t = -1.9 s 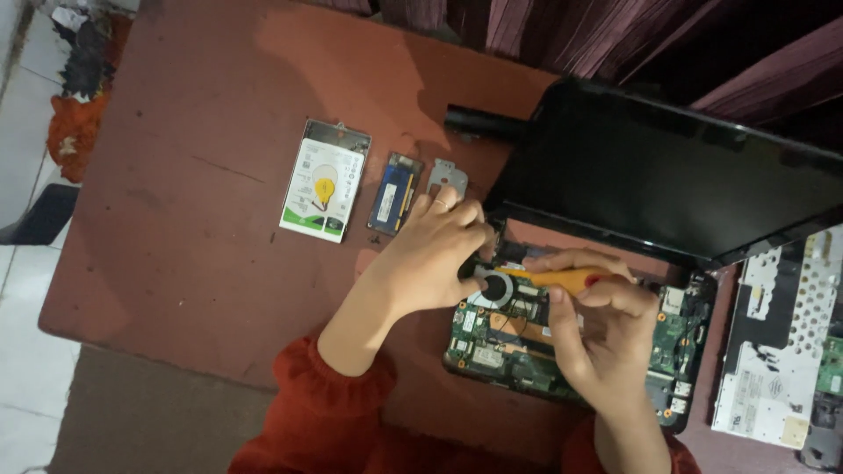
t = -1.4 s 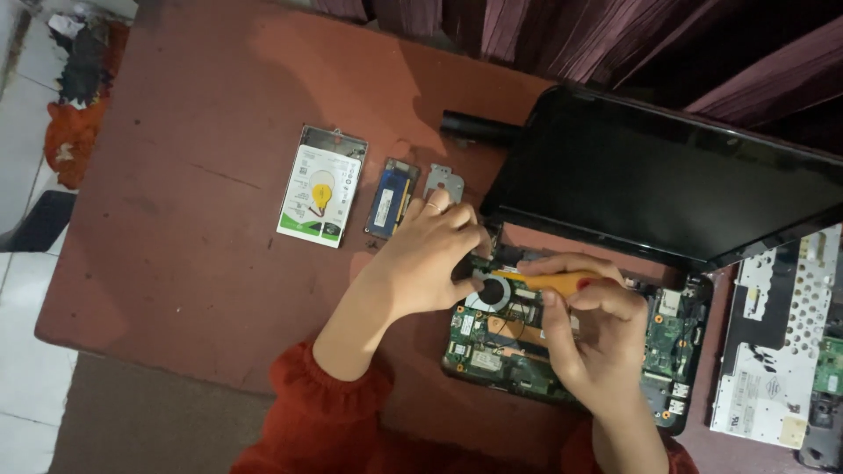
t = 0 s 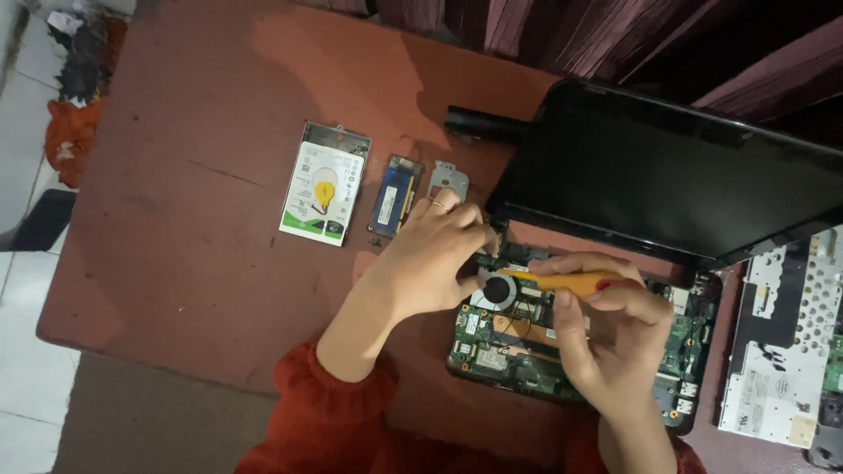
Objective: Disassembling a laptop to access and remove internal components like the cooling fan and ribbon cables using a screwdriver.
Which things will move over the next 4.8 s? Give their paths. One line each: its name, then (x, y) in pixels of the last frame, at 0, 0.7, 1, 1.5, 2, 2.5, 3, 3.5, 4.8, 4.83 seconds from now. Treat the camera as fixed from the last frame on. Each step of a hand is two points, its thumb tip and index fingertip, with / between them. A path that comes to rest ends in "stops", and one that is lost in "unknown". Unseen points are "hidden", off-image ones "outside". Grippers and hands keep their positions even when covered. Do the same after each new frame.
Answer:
yellow screwdriver with red cap: (569, 282) (556, 283) (541, 283) (566, 285) (543, 279) (543, 272) (536, 277) (562, 269) (709, 356) (712, 355)
left hand: (477, 277)/(487, 251) (476, 281)/(481, 259) (472, 277)/(480, 261) (473, 281)/(484, 260) (474, 278)/(485, 259) (506, 278)/(525, 256) (527, 302)/(532, 268) (486, 259)/(515, 245) (352, 299)/(340, 289) (352, 298)/(341, 290)
right hand: (554, 299)/(608, 294) (546, 300)/(580, 295) (532, 310)/(562, 285) (570, 286)/(612, 279) (547, 305)/(547, 276) (550, 304)/(526, 252) (513, 304)/(524, 260) (569, 277)/(580, 254) (747, 364)/(774, 353) (750, 362)/(769, 354)

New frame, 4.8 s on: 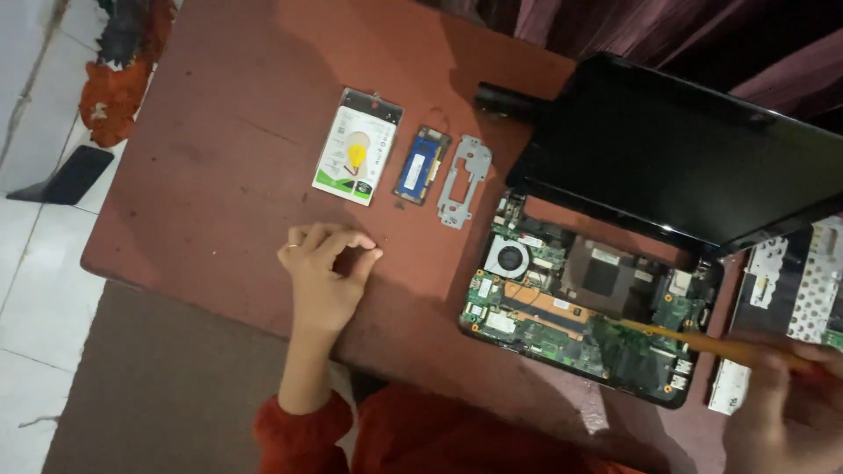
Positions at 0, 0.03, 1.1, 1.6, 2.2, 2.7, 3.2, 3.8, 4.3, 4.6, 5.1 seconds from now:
yellow screwdriver with red cap: (731, 350) (733, 350) (780, 366) (703, 346) stops
small silver cooling fan: (508, 258) (508, 258) (508, 258) (508, 258) (508, 258) (494, 271) (493, 280) (482, 279) (493, 280) (499, 264) (396, 316)
left hand: (381, 257)/(371, 246) (381, 256)/(372, 247) (428, 290)/(422, 272) (482, 275)/(494, 249) (477, 256)/(478, 250) (469, 260)/(479, 237) (474, 270)/(483, 257) (464, 294)/(470, 251) (456, 290)/(475, 247) (498, 265)/(502, 247) (382, 316)/(391, 291)
right hand: (769, 361)/(800, 352) (773, 359)/(795, 353) (782, 333)/(812, 323) (759, 351)/(773, 342) (536, 302)/(554, 284) (489, 302)/(514, 257) (501, 302)/(515, 263) (494, 291)/(496, 262) (506, 292)/(501, 264) (518, 283)/(518, 257) (560, 377)/(561, 376)

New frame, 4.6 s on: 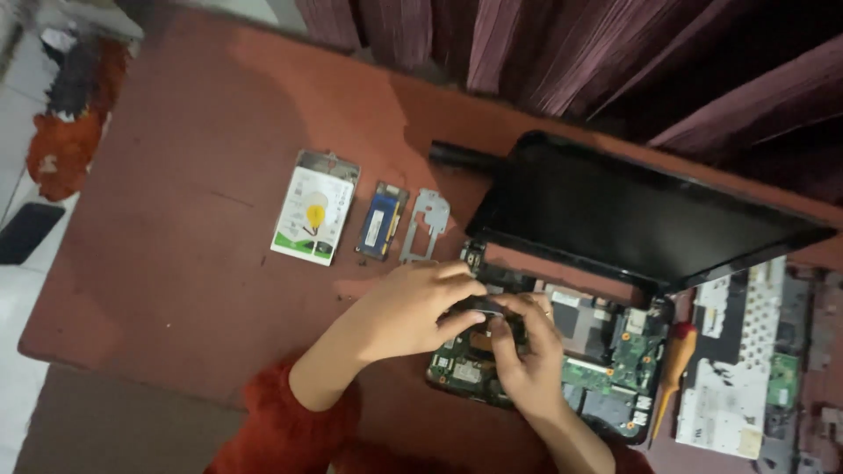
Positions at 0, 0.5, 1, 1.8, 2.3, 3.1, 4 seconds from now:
small silver cooling fan: (477, 308) (382, 367) (374, 347) (354, 289) (342, 284) (333, 280) (333, 280)
left hand: (476, 316)/(478, 296) (365, 375)/(373, 349) (380, 397)/(371, 369) (386, 362)/(342, 309) (389, 355)/(332, 304) (377, 348)/(372, 321) (491, 374)/(471, 347)
right hand: (496, 327)/(494, 301) (544, 410)/(544, 409) (539, 406)/(535, 394) (549, 406)/(539, 396) (551, 411)/(541, 396) (542, 404)/(538, 389) (542, 413)/(538, 398)

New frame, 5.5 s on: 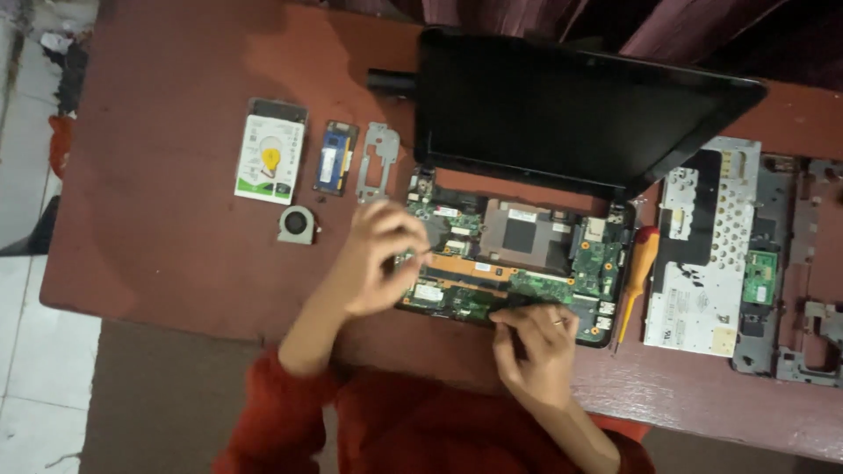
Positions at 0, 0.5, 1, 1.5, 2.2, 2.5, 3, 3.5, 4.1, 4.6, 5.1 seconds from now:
left hand: (423, 258)/(425, 264) (427, 244)/(427, 245) (422, 244)/(412, 242) (406, 242)/(395, 234) (405, 256)/(397, 245) (398, 284)/(405, 233) (391, 284)/(404, 232) stops
right hand: (500, 329)/(495, 318) (446, 243)/(435, 220) (430, 238)/(432, 240) (427, 230)/(430, 234) (421, 238)/(434, 247) (416, 244)/(416, 224) (410, 283)/(407, 263) (412, 288)/(415, 287) (406, 292)/(404, 282) stops

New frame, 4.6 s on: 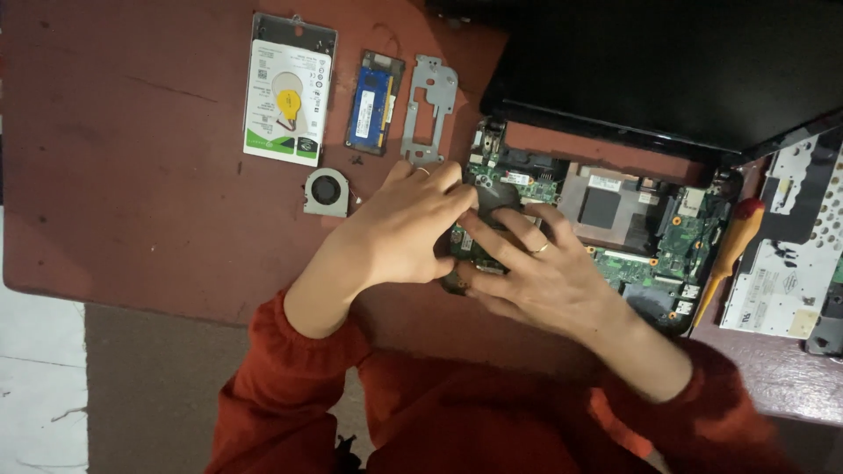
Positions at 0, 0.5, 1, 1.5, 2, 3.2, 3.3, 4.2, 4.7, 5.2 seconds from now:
small green circuit board: (462, 241) (462, 241) (462, 241) (462, 241) (462, 241) (463, 235) (465, 233) (467, 237) (423, 247) (382, 257)
left hand: (446, 264)/(460, 206) (444, 264)/(462, 204) (450, 249)/(467, 198) (441, 242)/(456, 202) (446, 224)/(452, 212) (465, 254)/(469, 220) (464, 247)/(471, 222) (456, 278)/(470, 218) (450, 271)/(451, 246) (401, 290)/(355, 241)
right hand: (474, 279)/(470, 263) (470, 280)/(476, 266) (483, 285)/(472, 259) (457, 300)/(474, 251) (466, 278)/(469, 271) (569, 316)/(573, 300) (569, 314)/(574, 298) (573, 315)/(574, 299) (570, 313)/(568, 299) (566, 307)/(567, 297)

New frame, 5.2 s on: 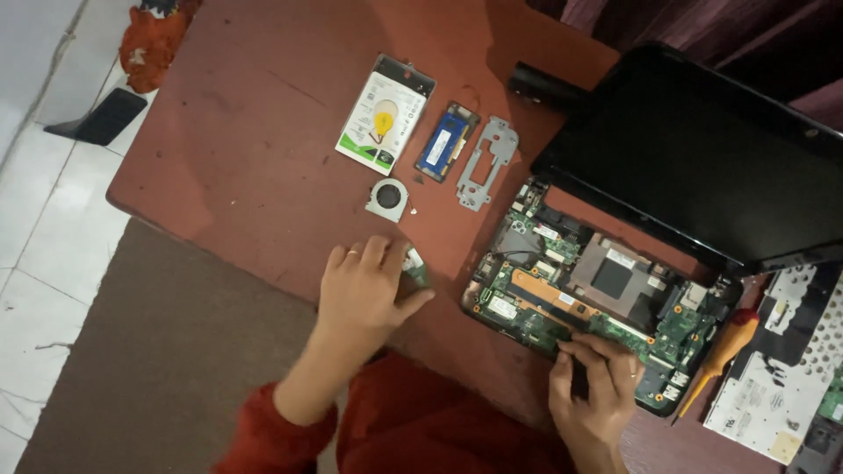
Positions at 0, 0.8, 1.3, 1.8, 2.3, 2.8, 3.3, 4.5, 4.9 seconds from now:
yellow screwdriver with red cap: (722, 355) (722, 355) (722, 355) (722, 355) (722, 355) (722, 355) (739, 359) (724, 401) (604, 339)
small green circuit board: (415, 266) (417, 244) (431, 232) (439, 211) (425, 214) stops
left hand: (425, 293)/(404, 239) (436, 294)/(408, 254) (442, 280)/(433, 236) (445, 251)/(446, 208) (490, 313)/(504, 293) (527, 339)/(547, 293) (533, 352)/(560, 291) (547, 319)/(573, 280) (536, 277)/(529, 255)
right hand: (563, 357)/(567, 346) (559, 354)/(562, 345) (558, 352)/(559, 345) (562, 354)/(564, 343) (573, 356)/(578, 346) (726, 410)/(738, 401) (770, 386)/(820, 371) (700, 393)/outside (576, 331)/(629, 339)

